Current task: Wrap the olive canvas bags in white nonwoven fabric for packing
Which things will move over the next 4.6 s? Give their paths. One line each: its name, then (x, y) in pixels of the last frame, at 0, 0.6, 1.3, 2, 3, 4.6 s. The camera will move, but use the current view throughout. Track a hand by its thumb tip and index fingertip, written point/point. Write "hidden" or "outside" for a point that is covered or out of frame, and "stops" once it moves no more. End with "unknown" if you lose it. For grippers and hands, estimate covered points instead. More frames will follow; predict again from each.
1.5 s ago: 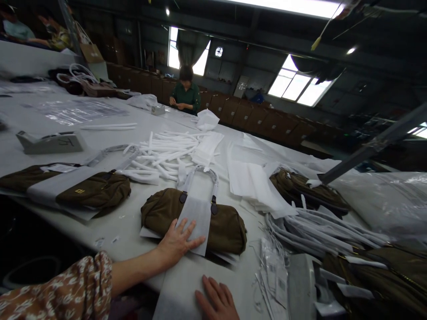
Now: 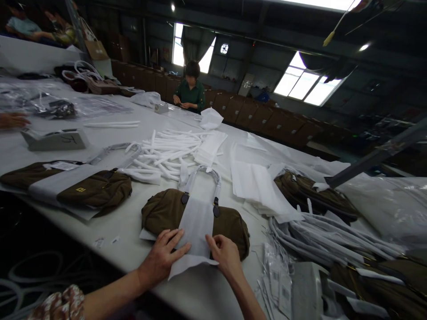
white nonwoven fabric strip: (196, 230) (197, 233) (199, 229) (198, 220) (196, 230) (194, 230)
left hand: (174, 252)/(190, 246) (177, 257)/(187, 255) (185, 235)/(183, 239) (200, 259)/(209, 234) (195, 267)/(204, 246) (199, 267)/(206, 244)
right hand: (211, 239)/(212, 245) (206, 247)/(213, 253) (210, 232)/(208, 241) (208, 227)/(208, 236) outside outside

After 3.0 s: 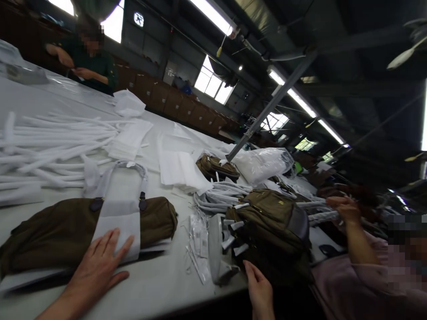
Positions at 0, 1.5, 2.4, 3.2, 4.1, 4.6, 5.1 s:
white nonwoven fabric strip: (119, 228) (115, 229) (126, 223) (118, 226) (117, 229) (116, 229) (120, 224)
piece of clear tape: hidden (208, 274) (113, 198) hidden hidden hidden hidden
piece of clear tape: hidden hidden hidden hidden (235, 268) (229, 285) (156, 229)
left hand: (122, 264)/(131, 238) (127, 261)/(132, 236) (127, 260)/(137, 230) (121, 262)/(132, 238) (120, 263)/(131, 240) (120, 263)/(130, 239) (119, 264)/(136, 232)
right hand: (245, 259)/(241, 261) (206, 279)/(207, 289) (110, 191)/(112, 184) (238, 250)/(237, 251) (240, 270)/(237, 274) (230, 286)/(226, 294) (161, 225)/(161, 231)

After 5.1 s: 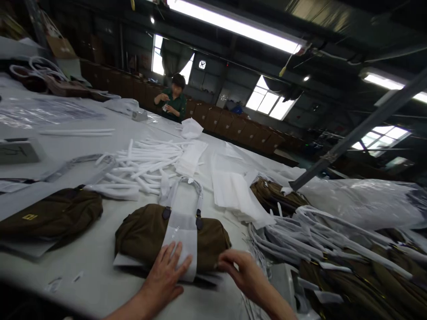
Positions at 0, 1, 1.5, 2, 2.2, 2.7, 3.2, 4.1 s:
olive canvas bag: (175, 241) (175, 241) (180, 237) (172, 230) (199, 183) (155, 247) (157, 250) (161, 250)
white nonwoven fabric strip: (180, 243) (180, 235) (182, 239) (172, 242) (167, 242) (155, 240) (157, 244) (159, 248)
piece of clear tape: (216, 265) (185, 220) hidden hidden hidden hidden hidden hidden
right hand: (222, 263)/(221, 270) (185, 231)/(183, 221) (196, 211)/(201, 214) (189, 212)/(190, 216) (198, 201)/(192, 207) (215, 278)/(213, 269) (216, 272)/(214, 262) (224, 275)/(217, 272)

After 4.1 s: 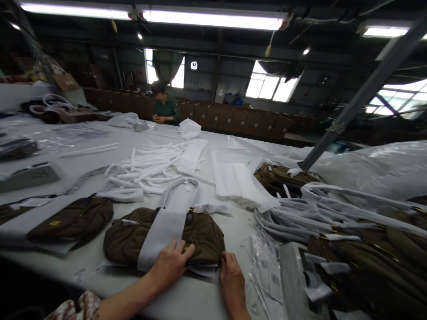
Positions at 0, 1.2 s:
left hand: (185, 262)/(192, 245) (131, 243)/(124, 223)

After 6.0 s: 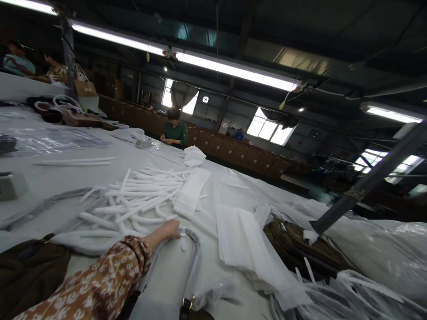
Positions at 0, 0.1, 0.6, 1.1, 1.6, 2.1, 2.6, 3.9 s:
left hand: (184, 231)/(183, 226) (184, 232)/(183, 228) (181, 228)/(182, 226) (177, 230)/(181, 227) (190, 241)/(187, 241) (184, 245)/(181, 247) (176, 254)/(186, 233) outside

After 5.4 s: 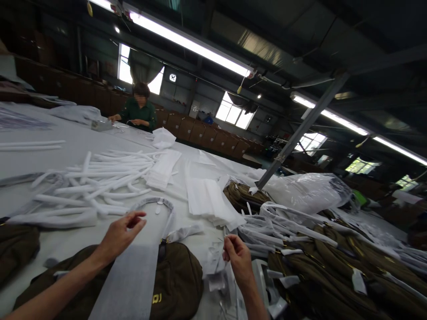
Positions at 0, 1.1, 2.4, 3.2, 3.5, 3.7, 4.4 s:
thin tag string: (224, 237) (234, 242) (144, 239) (121, 234) (121, 232) stops
left hand: (145, 221)/(145, 216) (228, 219)/(224, 227) (128, 230)/(117, 235) (134, 215)/(132, 225) (133, 215)/(131, 225) (129, 223)/(126, 229) (127, 225)/(124, 230)
right hand: (226, 239)/(224, 241) (236, 262)/(235, 246) (142, 242)/(145, 254) (126, 236)/(119, 244) (126, 231)/(119, 242) (126, 231)/(121, 240) (125, 232)/(122, 238)

